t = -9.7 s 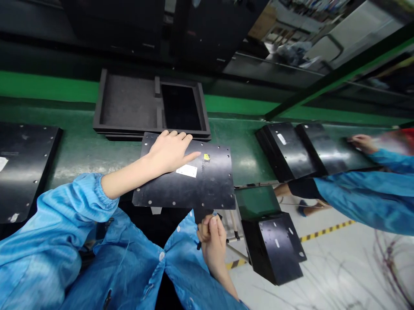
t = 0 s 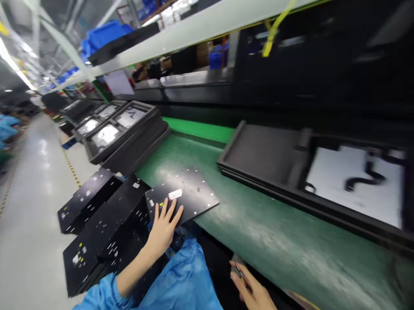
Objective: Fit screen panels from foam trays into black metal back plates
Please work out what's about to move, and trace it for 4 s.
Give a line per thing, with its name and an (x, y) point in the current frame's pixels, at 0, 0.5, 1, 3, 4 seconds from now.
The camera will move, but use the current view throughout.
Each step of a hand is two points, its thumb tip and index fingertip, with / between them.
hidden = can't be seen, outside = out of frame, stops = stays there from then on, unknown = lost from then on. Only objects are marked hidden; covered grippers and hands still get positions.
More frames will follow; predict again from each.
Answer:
black metal back plate: (182, 196) (244, 228) (287, 242) (275, 225) (280, 230)
small metal pry tool: (240, 273) outside outside hidden hidden
left hand: (169, 227)/(182, 208) (218, 267)/(245, 249) (334, 257)/(334, 227) unknown
right hand: (233, 275)/(227, 265) outside outside (273, 267)/(293, 246) (271, 262)/(280, 250)

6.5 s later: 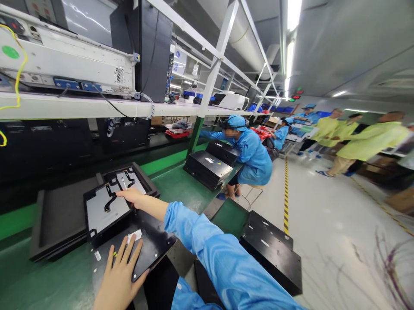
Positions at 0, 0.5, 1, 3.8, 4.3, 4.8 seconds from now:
black metal back plate: (131, 250) (144, 244) (148, 239) (138, 240) stops
screen panel with silver back: hidden (117, 199) hidden (77, 217) stops
left hand: (140, 265)/(143, 241) (147, 270)/(146, 241) (153, 273)/(145, 240) outside outside outside

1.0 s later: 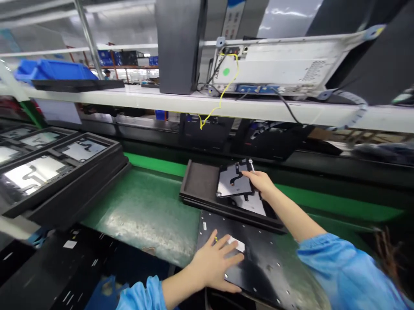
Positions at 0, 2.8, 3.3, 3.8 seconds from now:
black metal back plate: (241, 257) (230, 246) stops
left hand: (243, 297)/(245, 256) (147, 262)/(146, 249) (113, 306)/(110, 295) (131, 294)/(129, 291)

